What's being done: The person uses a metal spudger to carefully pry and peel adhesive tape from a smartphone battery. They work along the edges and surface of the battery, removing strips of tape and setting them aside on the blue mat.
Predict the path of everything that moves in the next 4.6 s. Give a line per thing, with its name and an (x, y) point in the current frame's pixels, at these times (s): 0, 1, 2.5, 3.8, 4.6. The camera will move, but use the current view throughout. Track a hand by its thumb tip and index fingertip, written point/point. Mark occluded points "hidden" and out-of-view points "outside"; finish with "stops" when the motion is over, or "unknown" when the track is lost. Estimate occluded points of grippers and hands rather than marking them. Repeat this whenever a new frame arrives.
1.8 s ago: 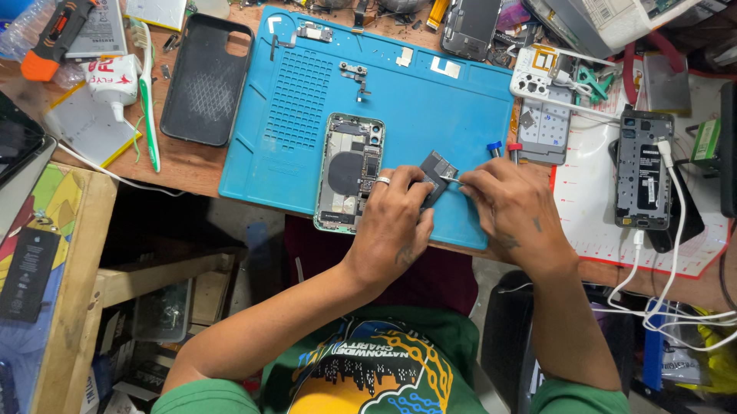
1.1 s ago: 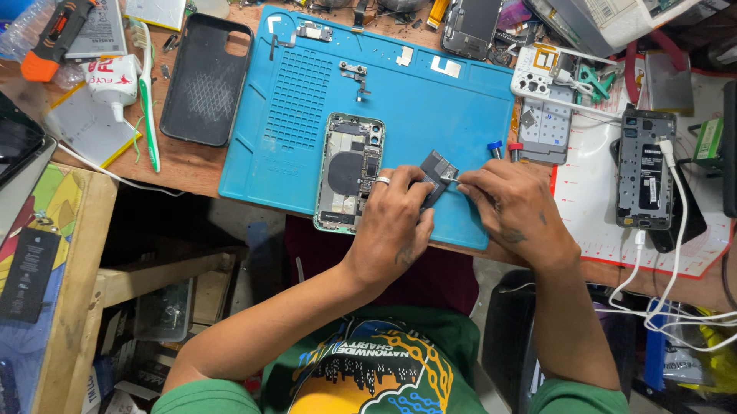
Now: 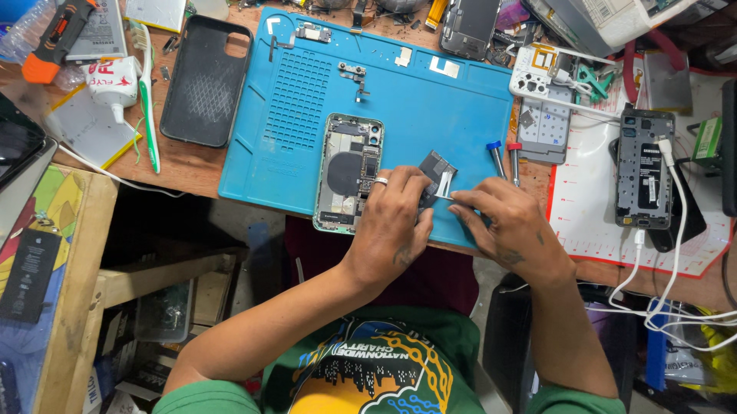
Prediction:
metal spudger: (448, 198) (463, 193) (460, 178) (460, 175) (457, 181)
right hand: (454, 212)/(456, 198) (464, 204)/(473, 190) (467, 188)/(469, 176) (460, 187)/(465, 172) (463, 190)/(464, 181)

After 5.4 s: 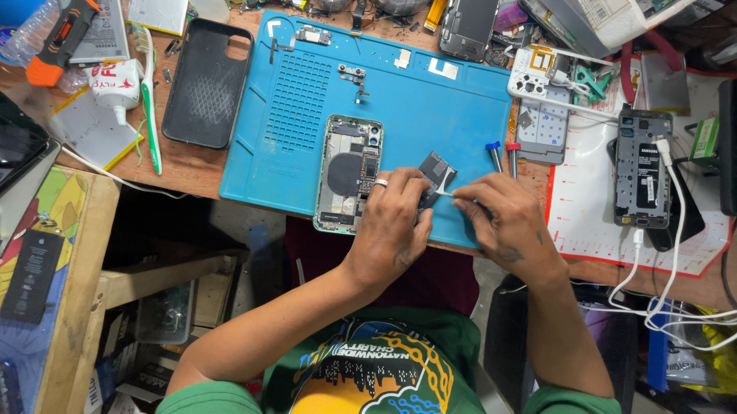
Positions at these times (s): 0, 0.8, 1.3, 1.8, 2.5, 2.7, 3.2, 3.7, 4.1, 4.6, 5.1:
metal spudger: (450, 194) (465, 174) (463, 171) (462, 172) (465, 176) (462, 173) (465, 174) (467, 168) (469, 165) (465, 173) (464, 176)
right hand: (458, 204)/(459, 195) (471, 187)/(471, 173) (469, 183)/(468, 172) (469, 187)/(467, 169) (462, 188)/(468, 172) (466, 184)/(468, 175) (463, 183)/(468, 171) (469, 174)/(472, 168) (471, 169)/(475, 167) (466, 186)/(468, 170) (465, 189)/(472, 175)

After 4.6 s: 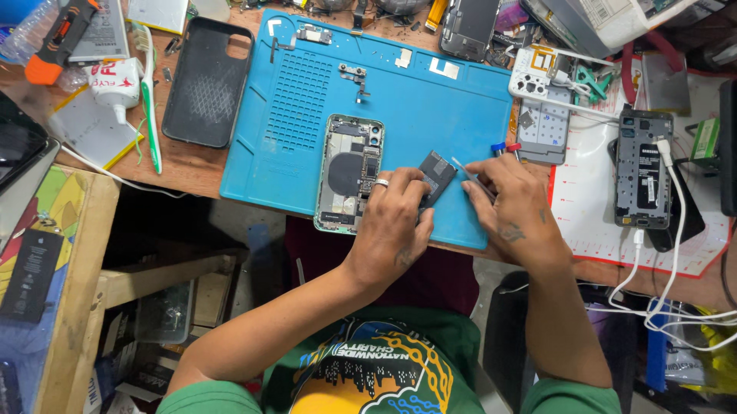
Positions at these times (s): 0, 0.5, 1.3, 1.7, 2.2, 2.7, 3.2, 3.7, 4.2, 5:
metal spudger: (466, 173) (465, 175) (463, 169) (463, 169) (464, 166) (466, 171) (465, 165) (457, 177) stops
right hand: (468, 185)/(469, 170) (466, 188)/(473, 174) (469, 175)/(470, 169) (467, 176)/(468, 170) (473, 173)/(471, 172) (464, 183)/(467, 170) (468, 174)/(470, 163) (464, 188)/(460, 174) stops

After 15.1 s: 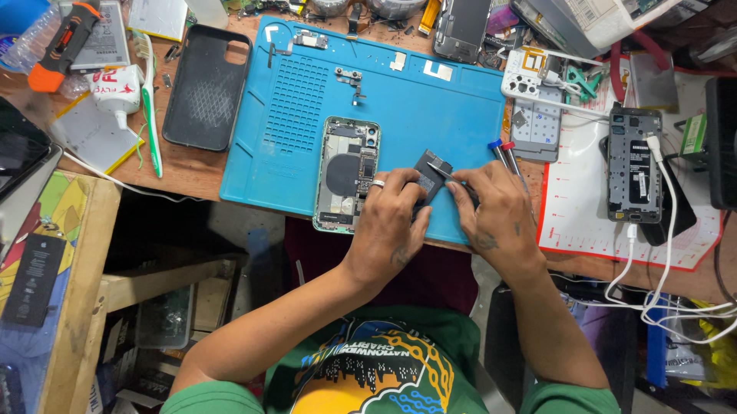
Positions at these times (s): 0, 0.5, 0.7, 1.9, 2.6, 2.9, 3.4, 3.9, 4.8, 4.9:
metal spudger: (447, 175) (446, 174) (447, 174) (441, 192) (451, 168) (452, 166) (449, 165) (448, 167) (445, 178) (445, 179)
right hand: (452, 185)/(458, 176) (454, 185)/(456, 175) (454, 185)/(456, 175) (449, 200)/(455, 192) (456, 178)/(462, 167) (459, 174)/(462, 162) (453, 172)/(455, 160) (453, 175)/(455, 164) (451, 186)/(453, 177) (451, 188)/(454, 178)

